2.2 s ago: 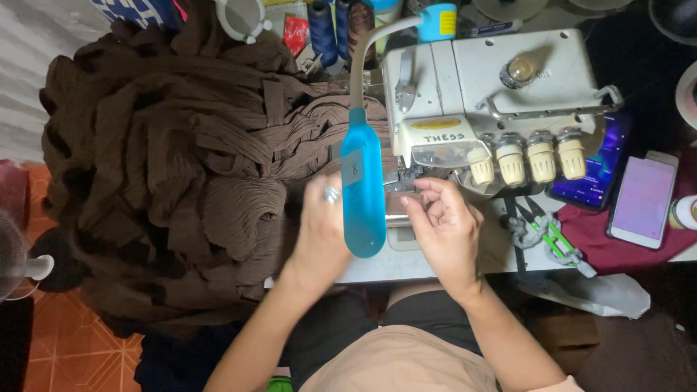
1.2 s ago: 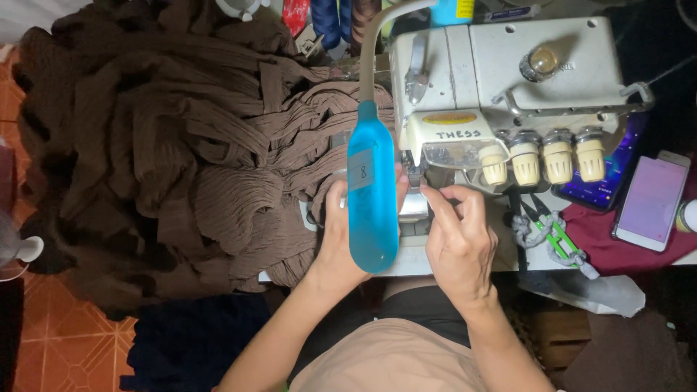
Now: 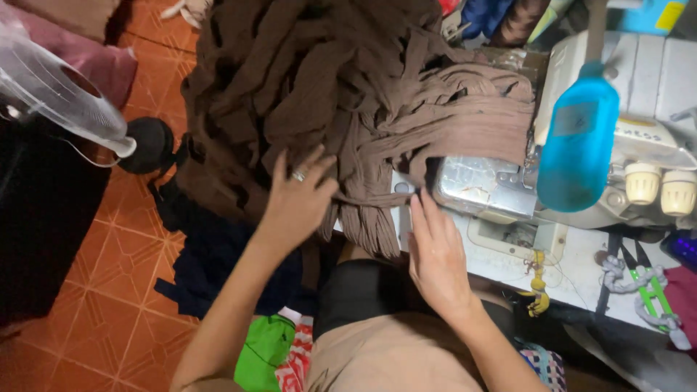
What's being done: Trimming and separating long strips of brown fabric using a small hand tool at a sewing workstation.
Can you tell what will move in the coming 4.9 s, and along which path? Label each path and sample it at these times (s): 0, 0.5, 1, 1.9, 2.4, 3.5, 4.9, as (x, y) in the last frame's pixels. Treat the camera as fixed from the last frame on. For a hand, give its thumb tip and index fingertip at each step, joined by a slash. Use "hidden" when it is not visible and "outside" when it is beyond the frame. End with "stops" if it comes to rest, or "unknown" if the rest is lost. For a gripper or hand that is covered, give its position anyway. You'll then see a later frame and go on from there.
pile of brown fabric strips: (305, 109) (311, 87) (314, 93) (325, 93) stops
brown fabric strip: hidden (366, 191) (385, 217) (484, 249) (498, 252) (501, 259) (526, 197)
left hand: (333, 197)/(334, 187) outside outside (594, 319)/(576, 297) (499, 240)/(490, 265) (514, 265)/(508, 258) (516, 215)/(538, 209)
right hand: (415, 234)/(410, 203) (349, 199)/(362, 188) (399, 226)/(395, 231) (567, 316)/(566, 293) (540, 254)/(532, 236) (549, 267)/(524, 249) (547, 205)/(565, 205)

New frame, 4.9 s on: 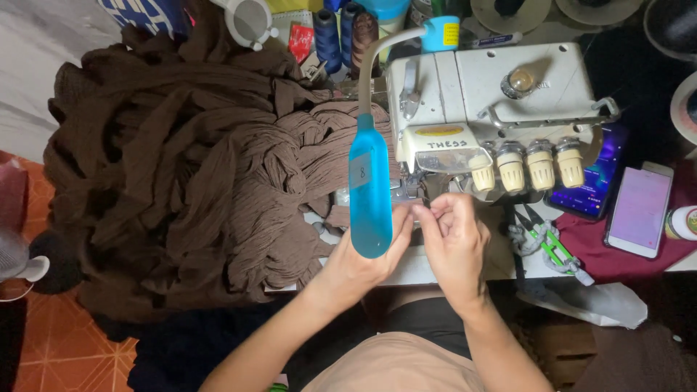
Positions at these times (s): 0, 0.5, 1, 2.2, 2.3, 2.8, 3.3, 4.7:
pile of brown fabric strips: (191, 174) (191, 174) (191, 174) (177, 186) (177, 187) (186, 186) (183, 194) (188, 176)
brown fabric strip: (405, 207) (401, 200) (343, 171) (347, 188) (347, 188) (347, 188) (347, 188) hidden
brown fabric strip: hidden hidden hidden (277, 268) (280, 259) (272, 244) (274, 263) (460, 291)
left hand: (393, 231)/(409, 220) (385, 216)/(403, 198) (377, 209)/(386, 181) (222, 203)/(224, 191) (181, 176)/(194, 160) (140, 145)/(157, 107) (146, 145)/(162, 110) (448, 304)/(437, 299)
right hand: (422, 209)/(434, 205) (441, 215)/(415, 206) (432, 245)/(415, 239) (287, 248)/(281, 229) (273, 256)/(292, 244) (274, 235)/(279, 231) (275, 255)/(269, 229) (486, 287)/(475, 286)

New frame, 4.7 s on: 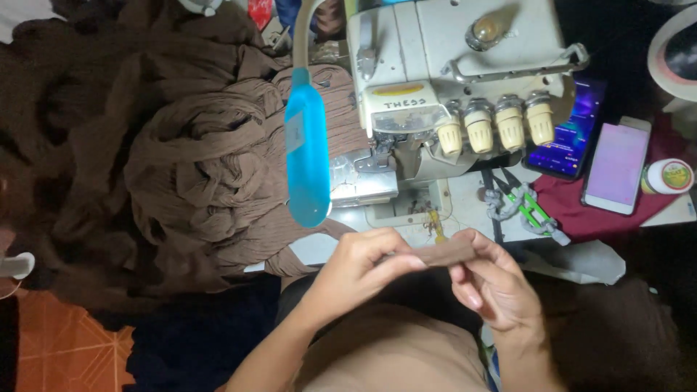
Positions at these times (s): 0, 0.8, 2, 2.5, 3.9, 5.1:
pile of brown fabric strips: (147, 152) (147, 152) (147, 152) (147, 152) (118, 179) (151, 151)
brown fabric strip: (436, 255) (396, 248) (374, 170) (373, 164) (289, 181) hidden
left hand: (422, 268)/(412, 264) (384, 248)/(382, 256) (359, 185)/(368, 174) (353, 194)/(380, 167) (214, 195)/(224, 153) (132, 48)/(121, 16)
right hand: (464, 250)/(454, 249) (442, 250)/(429, 239) (393, 179)/(411, 147) (401, 173)/(389, 168) (325, 235)/(327, 228) (292, 236)/(288, 208)

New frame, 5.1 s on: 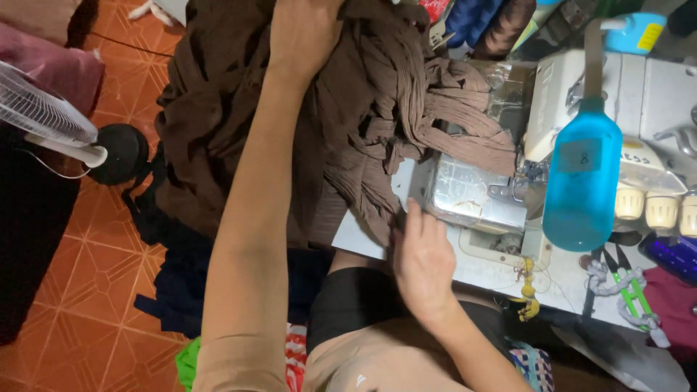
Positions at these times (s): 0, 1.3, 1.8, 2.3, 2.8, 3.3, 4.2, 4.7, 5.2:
brown fabric strip: (383, 218) (553, 330) (504, 209) (526, 227) (530, 229) (524, 220) (525, 195) (469, 155) (466, 160)
left hand: (327, 13)/outside (546, 323)/(531, 306) (446, 170)/(436, 165) (536, 211)/(511, 225) (534, 222)/(521, 224) (533, 225)/(523, 215) (503, 224)/(535, 204) (504, 205)/(538, 176) (399, 206)/(404, 192)
right hand: (400, 233)/(407, 206) (586, 355)/(576, 348) (535, 238)/(543, 217) (550, 240)/(580, 207) (568, 247)/(562, 234) (540, 224)/(528, 232) (565, 230)/(551, 214) (568, 241)/(550, 227) (430, 264)/(444, 255)

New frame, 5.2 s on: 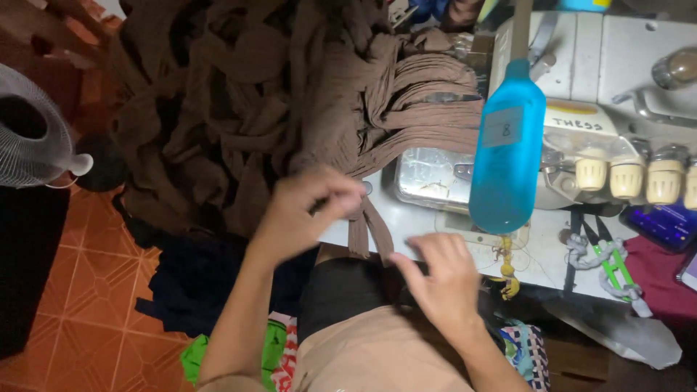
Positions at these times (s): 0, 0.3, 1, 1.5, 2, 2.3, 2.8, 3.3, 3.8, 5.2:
brown fabric strip: (379, 231) (372, 227) (428, 238) (512, 270) (492, 253) (504, 257) (494, 252) (465, 214) (486, 205) (487, 186)
left hand: (354, 193)/(358, 179) (340, 211)/(329, 193) (325, 116)/(320, 109) (395, 219)/(404, 206) (370, 206)/(371, 198) (384, 208)/(385, 211) (382, 209)/(375, 217) (318, 152)/(310, 157) (435, 180)/(446, 163) (465, 207)/(480, 199)
right hand: (397, 250)/(412, 240) (354, 247)/(378, 214) (523, 306)/(512, 289) (630, 341)/(631, 320) (623, 330)/(630, 312) (620, 308)/(622, 299) (602, 300)/(599, 308) (624, 271)/(637, 265) (490, 221)/(511, 198) (497, 199)/(504, 196)

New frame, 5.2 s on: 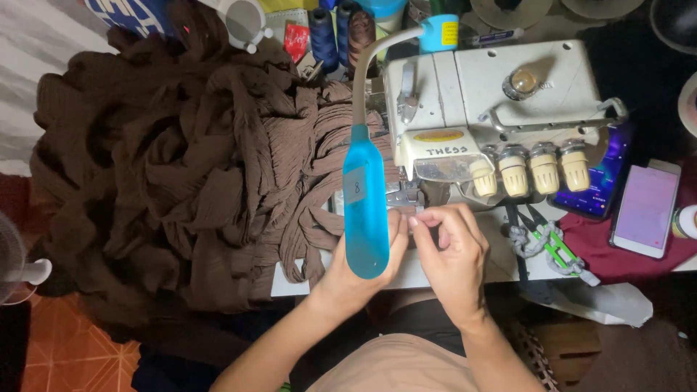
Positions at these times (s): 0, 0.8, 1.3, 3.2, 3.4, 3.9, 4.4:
brown fabric strip: (405, 211) (394, 188) (323, 191) hidden hidden hidden hidden
brown fabric strip: (308, 286) (308, 286) (308, 286) (466, 279) (469, 282) (462, 283) (426, 264)
left hand: (392, 234)/(403, 224) (388, 217)/(400, 182) (294, 262)/(308, 257) (289, 246)/(298, 222) (301, 242)/(304, 229) (301, 241)/(303, 234) (303, 255)/(289, 258)
right hand: (418, 220)/(422, 217) (451, 227)/(422, 216) (334, 325)/(347, 309) unknown

